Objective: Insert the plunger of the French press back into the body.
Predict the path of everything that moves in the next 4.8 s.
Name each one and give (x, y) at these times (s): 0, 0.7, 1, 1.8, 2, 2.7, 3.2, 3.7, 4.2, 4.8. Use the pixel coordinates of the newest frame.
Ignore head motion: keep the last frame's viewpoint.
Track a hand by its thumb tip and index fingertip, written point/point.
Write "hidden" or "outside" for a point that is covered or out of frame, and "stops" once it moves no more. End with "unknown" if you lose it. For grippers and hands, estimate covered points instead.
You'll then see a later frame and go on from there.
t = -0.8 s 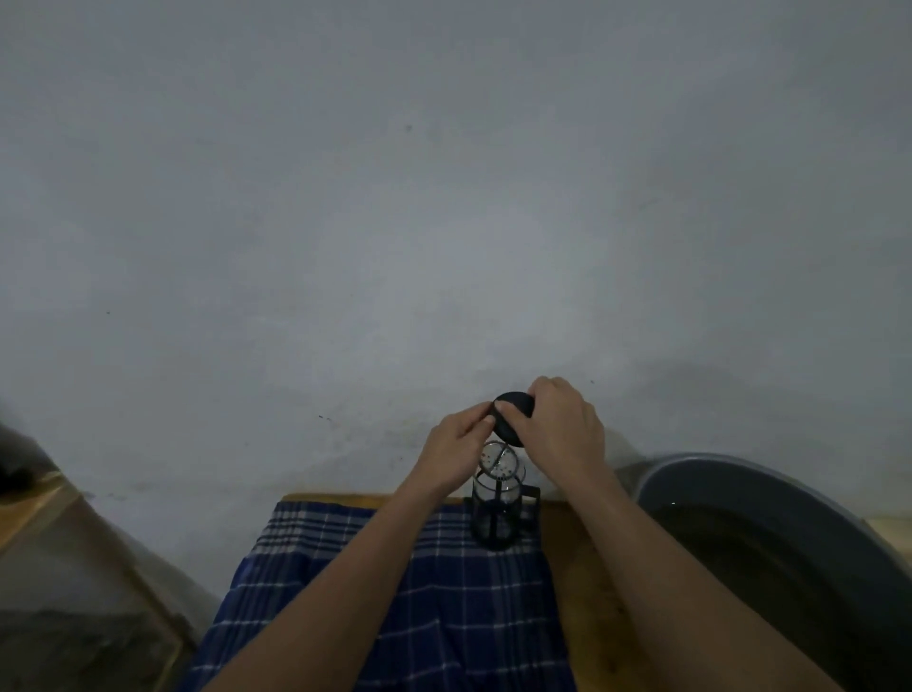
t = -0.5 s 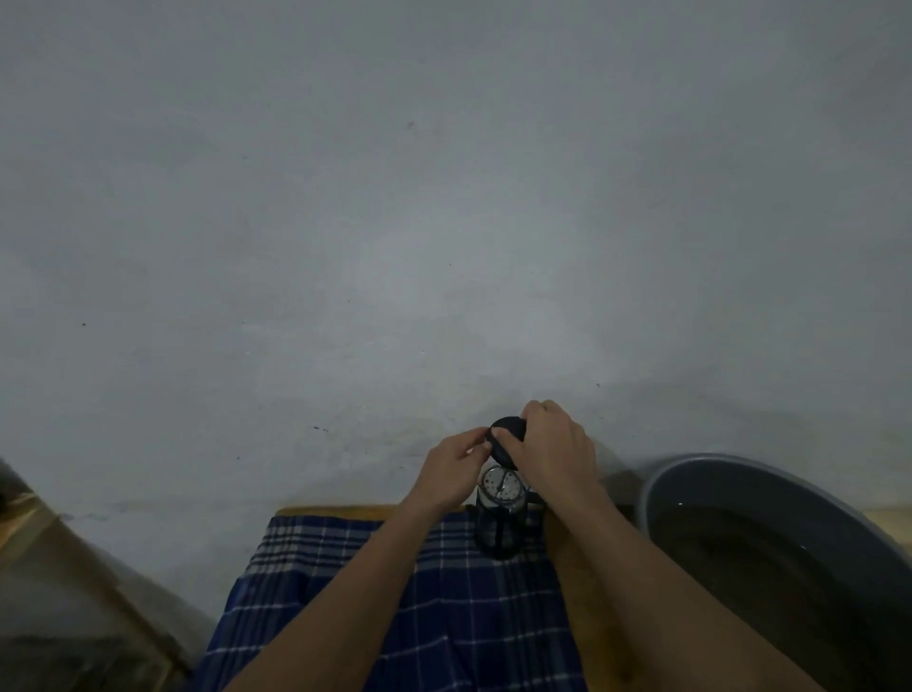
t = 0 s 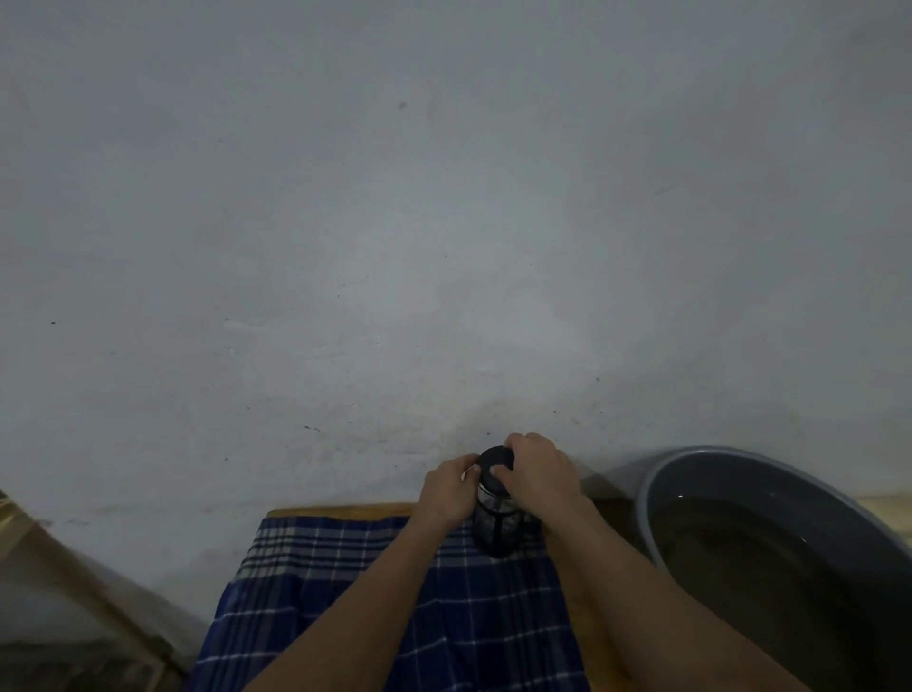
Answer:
left hand: (476, 461)/(477, 450) (482, 485)/(485, 479) outside outside outside outside outside outside outside outside
right hand: (492, 459)/(507, 447) (530, 524)/(532, 507) outside outside outside outside outside outside outside outside

